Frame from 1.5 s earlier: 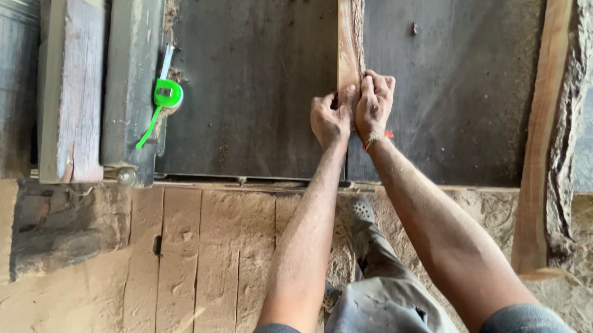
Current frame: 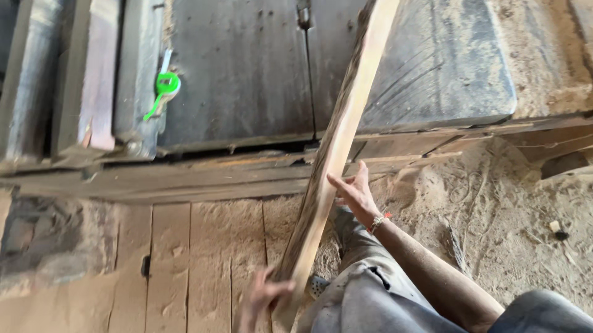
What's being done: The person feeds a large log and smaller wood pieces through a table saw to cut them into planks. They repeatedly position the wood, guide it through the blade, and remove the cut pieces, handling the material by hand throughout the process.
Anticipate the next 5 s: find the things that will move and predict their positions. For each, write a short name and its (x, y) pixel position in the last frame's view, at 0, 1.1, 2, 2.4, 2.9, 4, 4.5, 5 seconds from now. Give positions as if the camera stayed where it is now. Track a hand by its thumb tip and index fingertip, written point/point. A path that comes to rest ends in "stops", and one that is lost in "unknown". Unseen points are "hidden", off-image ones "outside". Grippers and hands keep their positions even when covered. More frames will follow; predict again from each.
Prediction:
long bark-edged wood slab: (341, 139) (305, 150) (305, 113) (302, 99) (301, 81) (324, 86) (330, 65) (329, 33)
left hand: (296, 286)/(285, 263) (307, 312)/(292, 298) (308, 202)/(305, 200) (328, 204)/(287, 190) (318, 179)/(293, 162) (370, 186)/(339, 161) (372, 144)/(340, 125) (365, 93)/(333, 74)
right hand: (328, 178)/(364, 162) (288, 180)/(318, 162) (292, 95)/(315, 82) (290, 130)/(318, 111) (292, 122)/(315, 100) (327, 130)/(345, 114) (330, 95)/(347, 83) (324, 57)/(341, 40)

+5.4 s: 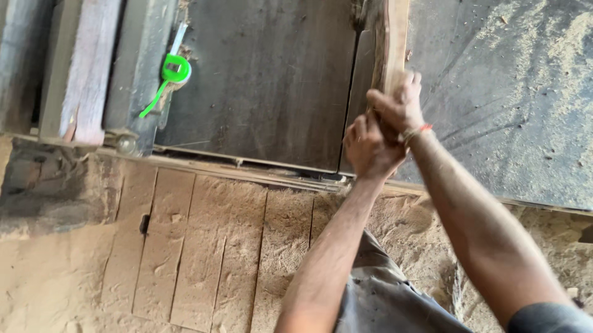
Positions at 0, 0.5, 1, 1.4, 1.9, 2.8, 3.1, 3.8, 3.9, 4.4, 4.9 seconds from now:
long bark-edged wood slab: (392, 51) (359, 81) (363, 50) (370, 35) (355, 36) (402, 20) (402, 20) (402, 20) (402, 20) hidden hidden
left hand: (405, 129)/(374, 109) (357, 167)/(328, 150) (366, 124)/(339, 102) (372, 95)/(349, 72) (353, 103)/(306, 88) (339, 280)/(332, 270) (483, 263)/(480, 252) outside outside outside outside
right hand: (371, 95)/(397, 74) (336, 125)/(362, 115) (343, 87)/(366, 73) (376, 83)/(372, 66) (364, 97)/(351, 92) outside (497, 311)/(500, 309) outside outside outside outside

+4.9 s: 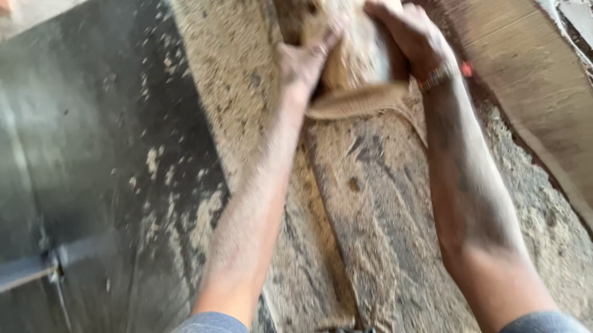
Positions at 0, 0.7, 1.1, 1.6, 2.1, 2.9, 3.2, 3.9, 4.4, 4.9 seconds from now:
large log with branch stub: (357, 51) (308, 326) outside outside outside outside outside outside outside outside
left hand: (270, 32)/(309, 18) outside outside outside outside outside outside outside outside outside
right hand: (381, 62)/(390, 53) outside/(380, 326) (387, 287)/(361, 265) outside/(213, 296) outside outside outside outside outside outside

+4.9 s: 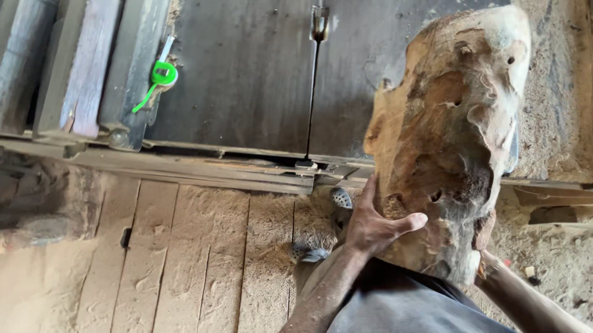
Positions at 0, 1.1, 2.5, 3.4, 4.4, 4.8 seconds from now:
large log with branch stub: (447, 148) (306, 139) (317, 127) (321, 103) stops
left hand: (425, 221)/(379, 173) (301, 201)/(326, 191) (295, 195)/(269, 166) (298, 168)/(274, 143) (296, 166)/(272, 141) (298, 161)/(275, 137)
right hand: (463, 203)/(435, 200) (332, 205)/(358, 161) (352, 211)/(365, 181) (360, 179)/(367, 157) (367, 187)/(357, 164) (369, 184)/(362, 161)

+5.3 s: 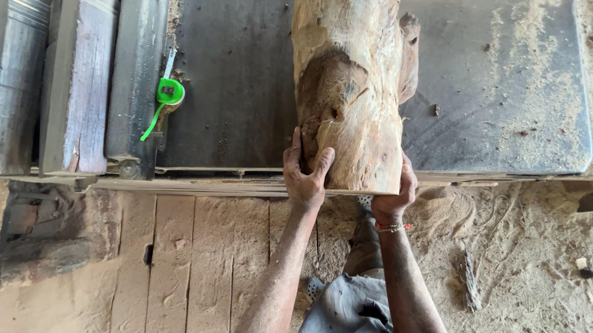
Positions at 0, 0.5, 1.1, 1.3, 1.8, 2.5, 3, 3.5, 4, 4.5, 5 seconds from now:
large log with branch stub: (349, 88) (349, 78) (350, 71) (350, 66) (353, 54) (350, 38) (345, 36) (353, 41) (361, 32) stops
left hand: (330, 151)/(299, 128) (332, 141)/(301, 120) (334, 127)/(302, 109) (335, 122)/(303, 104) (338, 108)/(305, 93) (336, 96)/(303, 83) (320, 109)/(290, 122) (337, 115)/(308, 122) (344, 113)/(312, 119) (346, 105)/(310, 113) (340, 91)/(313, 102)
right hand: (409, 170)/(397, 146) (411, 162)/(399, 139) (412, 150)/(400, 128) (414, 144)/(400, 122) (416, 129)/(401, 111) (413, 120)/(400, 100) (409, 115)/(390, 107) (406, 116)/(394, 111) (417, 118)/(412, 110) (419, 109)/(408, 97) (415, 102)/(402, 90)

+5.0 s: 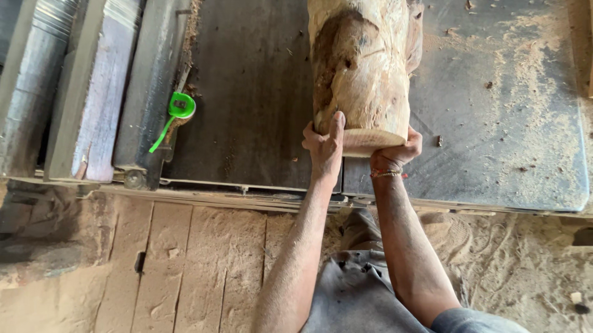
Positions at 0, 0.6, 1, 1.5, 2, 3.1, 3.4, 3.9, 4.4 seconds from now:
large log with branch stub: (361, 63) (356, 73) (360, 73) (362, 56) (364, 46) (363, 33) (359, 32) (358, 33) (351, 34)
left hand: (338, 116)/(313, 123) (313, 111)/(328, 98) (335, 83)/(316, 89) (339, 57)/(314, 70) (342, 34)/(312, 51) (329, 19)/(324, 25) outside/(311, 21) (324, 4)/(319, 26) (301, 15)/(295, 15)
right hand: (409, 130)/(398, 118) (404, 117)/(394, 108) (408, 105)/(400, 99) (408, 83)/(400, 77) (408, 66)/(399, 58) (409, 41)/(397, 33) (404, 33)/(391, 27) (399, 22)/(386, 19) (394, 17)/(387, 23)

